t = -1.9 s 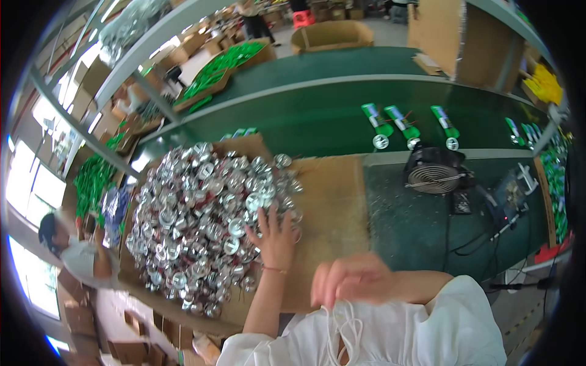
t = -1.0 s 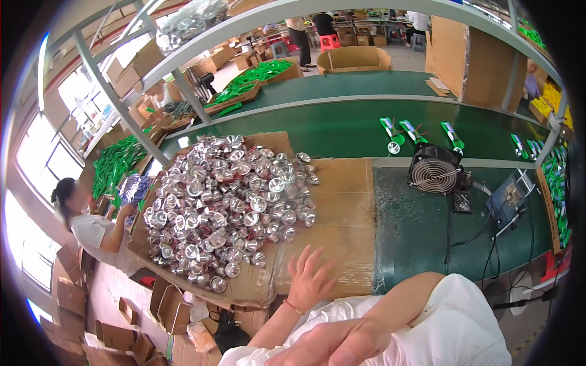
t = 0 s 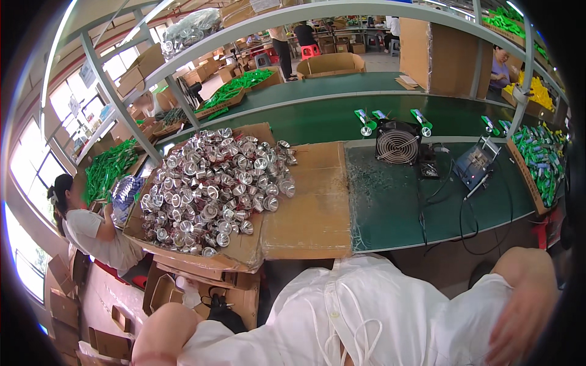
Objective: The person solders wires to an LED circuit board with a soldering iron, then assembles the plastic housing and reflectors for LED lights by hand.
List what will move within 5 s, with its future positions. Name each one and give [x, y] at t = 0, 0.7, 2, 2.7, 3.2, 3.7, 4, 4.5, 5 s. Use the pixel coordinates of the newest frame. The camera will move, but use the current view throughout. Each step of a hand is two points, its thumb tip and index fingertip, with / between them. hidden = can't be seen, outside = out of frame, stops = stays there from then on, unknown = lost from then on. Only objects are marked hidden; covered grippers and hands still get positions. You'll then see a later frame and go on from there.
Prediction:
left hand: outside [344, 218]/[336, 222] [356, 208]/[349, 213] [358, 204]/[352, 207] [356, 205]/[348, 206] [356, 205]/[349, 206] [355, 207]/[348, 207] [351, 212]/[344, 214] [352, 208]/[342, 213]

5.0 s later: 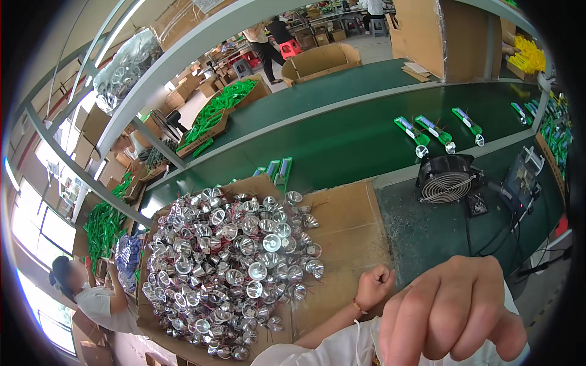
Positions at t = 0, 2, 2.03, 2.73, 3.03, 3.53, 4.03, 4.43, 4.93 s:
soldering iron: [495, 187] [499, 185] [501, 188] [434, 258] [420, 265] stops
green housing with battery: [284, 171] [368, 241] stops
left hand: [394, 269]/[382, 278] [368, 250]/[352, 255] [356, 236]/[343, 242] [352, 254]/[349, 255] [359, 266]/[355, 267] stops

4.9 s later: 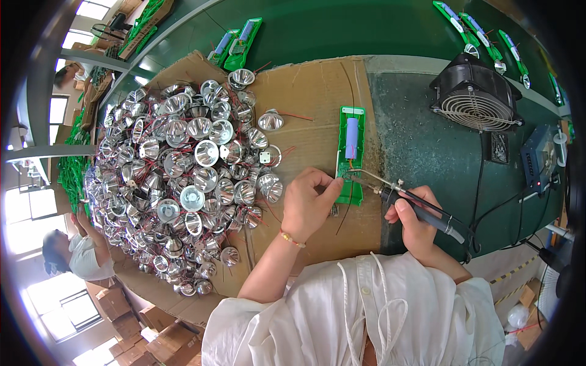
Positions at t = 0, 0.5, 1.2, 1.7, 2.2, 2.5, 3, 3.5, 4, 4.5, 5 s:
soldering iron: [423, 213] [432, 214] [447, 202] [441, 197] [446, 197] [449, 196] [452, 212] [420, 236] [422, 237] [422, 233] [417, 224]
green housing with battery: [244, 43] [244, 43] [244, 43] [257, 36] [297, 63] [348, 165] stops
silver reflector cup with wires: [333, 210] [337, 211] [351, 41] stops
silver reflector cup with wires: [270, 120] [270, 120] [270, 120] [270, 120] [270, 120] [270, 120] [318, 155] hidden hidden hidden hidden
left hand: [338, 181]/[330, 186] [337, 180]/[327, 185] [307, 74]/[284, 63] [257, 60]/[239, 63] [304, 104]/[295, 112] [347, 193]/[328, 205] [314, 133]/[313, 138] [336, 198]/[330, 200] stops
right hand: [399, 200]/[403, 197] [412, 200]/[415, 195] [428, 184]/[431, 184] [424, 185]/[427, 183] [428, 179]/[430, 178] [433, 177]/[434, 175] [429, 193]/[432, 190] [393, 228]/[403, 219] [393, 227]/[402, 219] [395, 225]/[403, 215] [394, 214]/[399, 209]

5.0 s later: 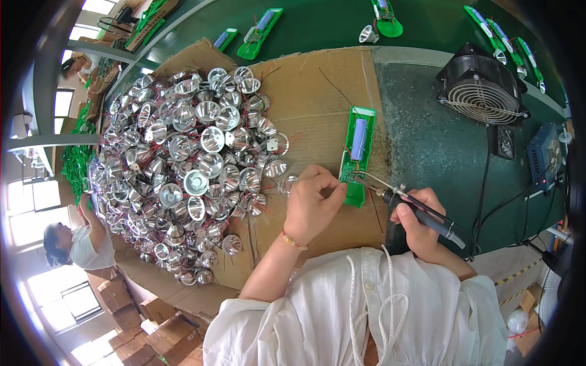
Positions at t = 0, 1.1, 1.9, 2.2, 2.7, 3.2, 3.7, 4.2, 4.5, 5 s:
soldering iron: [423, 215] [455, 203] [453, 202] [454, 202] [446, 222] [435, 227] [436, 228] [432, 232] [434, 228] [436, 228]
green housing with battery: [357, 155] [365, 85] [368, 21] stops
green housing with battery: [260, 33] [260, 33] [322, 99] [347, 165] stops
silver reflector cup with wires: hidden [353, 150] [351, 42] stops
silver reflector cup with wires: hidden hidden hidden hidden [306, 189] [261, 187] [301, 238] [331, 212] [329, 211] [326, 132]
left hand: [341, 185]/[336, 186] [341, 117]/[337, 119] [331, 134]/[308, 114] [294, 151]/[282, 141] [273, 169]/[274, 161] [221, 185]/[221, 174] [297, 207]/[302, 207] [346, 201]/[341, 202] stops
right hand: [400, 204]/[405, 200] [438, 185]/[440, 182] [434, 182]/[436, 179] [435, 182]/[437, 180] [424, 204]/[429, 200] [414, 217]/[420, 211] [408, 220]/[415, 211] [402, 223]/[411, 214] [406, 218]/[414, 211] [414, 217]/[420, 211]

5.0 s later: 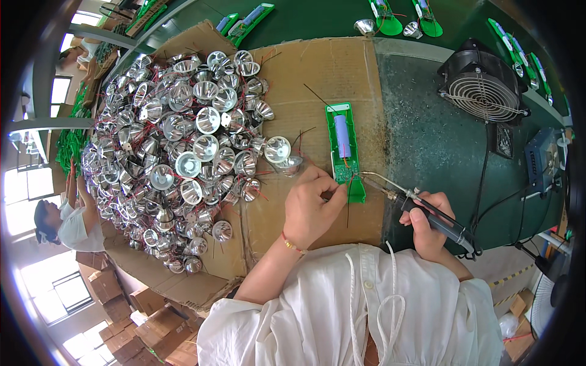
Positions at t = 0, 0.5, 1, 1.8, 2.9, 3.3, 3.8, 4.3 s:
soldering iron: [435, 221] [436, 221] [433, 220] [431, 216] [445, 198] [449, 199] [448, 196] [445, 208]
green housing with battery: [251, 23] [251, 23] [251, 23] [251, 23] [281, 10] [288, 15] [344, 134] [344, 134]
silver reflector cup with wires: [330, 113] [328, 25] stops
silver reflector cup with wires: [277, 149] [277, 149] [277, 149] [277, 149] [277, 149] [277, 149] [270, 165] [261, 186]
left hand: [342, 186]/[337, 187] [298, 190]/[299, 190] [340, 190]/[335, 192] [340, 189]/[337, 194] [269, 29]/[255, 28] [279, 50]/[273, 56] [310, 139]/[300, 141] [245, 152]/[255, 157]
right hand: [413, 208]/[418, 203] [414, 210]/[420, 203] [403, 208]/[410, 202] [409, 204]/[413, 199] [424, 183]/[431, 181] [427, 180]/[432, 178] [430, 175]/[431, 174] [423, 190]/[428, 186]

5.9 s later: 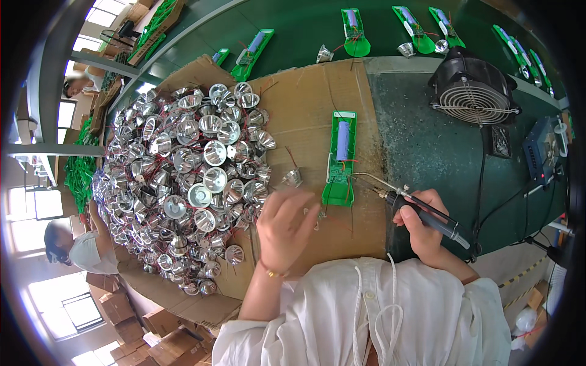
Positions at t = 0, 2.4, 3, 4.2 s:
soldering iron: [428, 218] [431, 223] [454, 217] [452, 214]
green housing with battery: [341, 158] [341, 158] [346, 128] [334, 27]
silver reflector cup with wires: [316, 216] hidden [338, 189] [316, 56]
left hand: [322, 209]/[316, 196] [331, 190]/[327, 190] [327, 157]/[322, 161] [318, 172]/[299, 163]
right hand: [404, 207]/[410, 201] [407, 212]/[413, 204] [431, 201]/[435, 196] [429, 195]/[433, 191]

